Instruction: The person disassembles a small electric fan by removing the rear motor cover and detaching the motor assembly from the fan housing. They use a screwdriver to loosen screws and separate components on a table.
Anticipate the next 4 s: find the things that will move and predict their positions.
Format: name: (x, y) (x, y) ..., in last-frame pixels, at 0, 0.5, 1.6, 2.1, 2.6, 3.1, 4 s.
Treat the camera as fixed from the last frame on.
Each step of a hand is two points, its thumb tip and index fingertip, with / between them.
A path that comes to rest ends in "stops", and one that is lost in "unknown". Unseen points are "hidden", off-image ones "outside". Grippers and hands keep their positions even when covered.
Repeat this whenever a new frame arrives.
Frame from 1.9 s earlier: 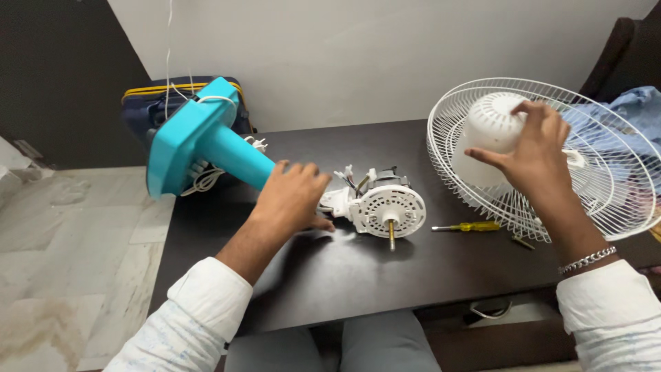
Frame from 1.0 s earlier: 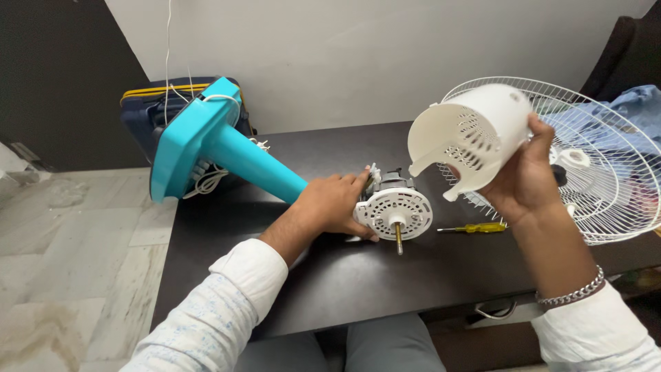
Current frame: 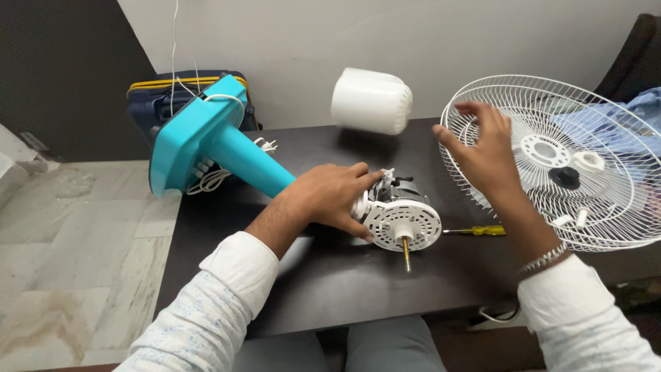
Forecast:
teal fan base and stand: (214, 139) (206, 141) (198, 196) (193, 187) (194, 184) (193, 180) (207, 177)
fan motor assembly with white plate: (400, 216) (383, 216) (393, 200) (395, 201) (389, 203) (393, 203) (409, 204)
left hand: (364, 241)/(378, 171) (327, 247)/(340, 174) (265, 200)/(300, 187) (273, 186)/(304, 171) (275, 184)/(305, 170) (274, 176)/(311, 165) (284, 180)/(323, 164)
right hand: (435, 133)/(458, 110) (400, 187)/(406, 154) (410, 202)/(415, 179) (413, 201)/(415, 179) (409, 204)/(415, 181) (408, 201)/(418, 169) (429, 199)/(429, 174)

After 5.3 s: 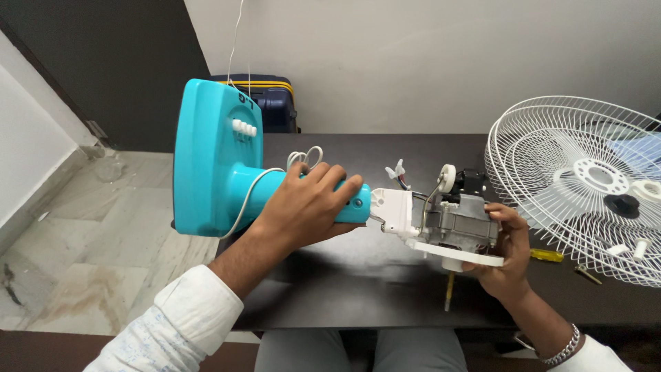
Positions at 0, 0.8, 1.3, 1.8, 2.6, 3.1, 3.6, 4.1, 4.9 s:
teal fan base and stand: (241, 179) (243, 178) (226, 177) (219, 188) (274, 182) (269, 168) (268, 169) (269, 163) (262, 167)
fan motor assembly with white plate: (454, 222) (439, 221) (446, 213) (439, 217) (471, 199) stops
left hand: (360, 226)/(355, 180) (361, 229)/(350, 189) (332, 230)/(331, 184) (290, 225)/(318, 180) (354, 205)/(390, 188) (350, 190)/(381, 170) (358, 189)/(379, 172) (356, 187)/(376, 171) (343, 187)/(377, 167)
right hand: (468, 266)/(492, 214) (441, 263)/(466, 214) (450, 234)/(467, 189) (443, 216)/(460, 183) (445, 244)/(455, 215) (394, 235)/(390, 206) (390, 229)/(382, 205) (386, 212)/(374, 205) (398, 208)/(382, 211)

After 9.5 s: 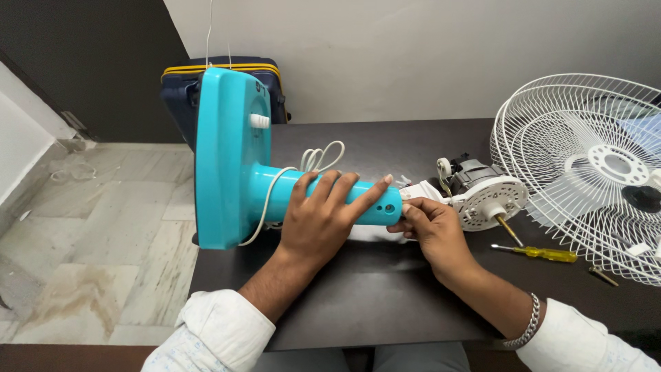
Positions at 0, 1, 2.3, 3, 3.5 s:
left hand: (355, 196)/(387, 176) (351, 194)/(382, 177) (350, 194)/(378, 176) (352, 194)/(379, 176) (342, 192)/(380, 175)
right hand: (405, 205)/(393, 210) (399, 209)/(383, 208) (399, 207)/(380, 208) (402, 204)/(387, 209) (474, 266)/(465, 270)

